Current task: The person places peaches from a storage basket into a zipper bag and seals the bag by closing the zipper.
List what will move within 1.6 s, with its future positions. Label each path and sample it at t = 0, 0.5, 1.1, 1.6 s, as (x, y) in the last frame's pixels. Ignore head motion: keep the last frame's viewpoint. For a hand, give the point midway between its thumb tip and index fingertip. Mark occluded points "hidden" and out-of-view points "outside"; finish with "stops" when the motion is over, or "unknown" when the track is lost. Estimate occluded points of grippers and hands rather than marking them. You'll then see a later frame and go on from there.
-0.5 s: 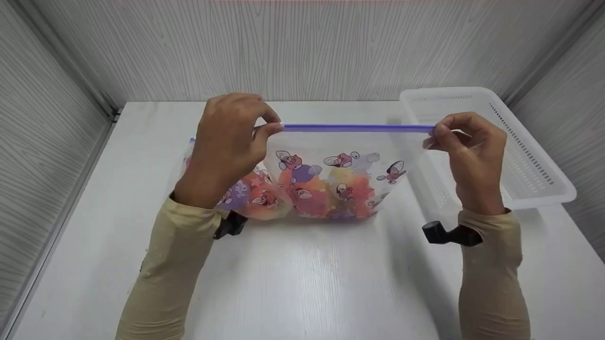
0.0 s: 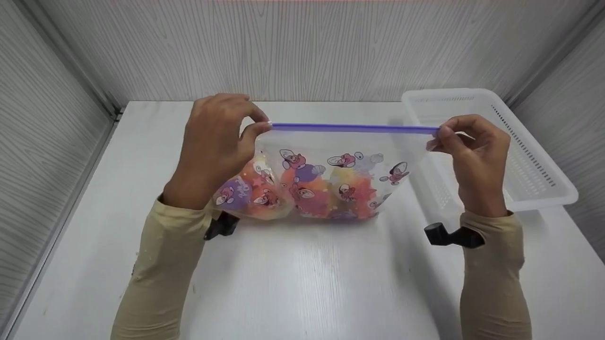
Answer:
left hand: (262, 120) (264, 121) (276, 136) (274, 134)
right hand: (433, 126) (435, 129) (435, 127) (409, 142)

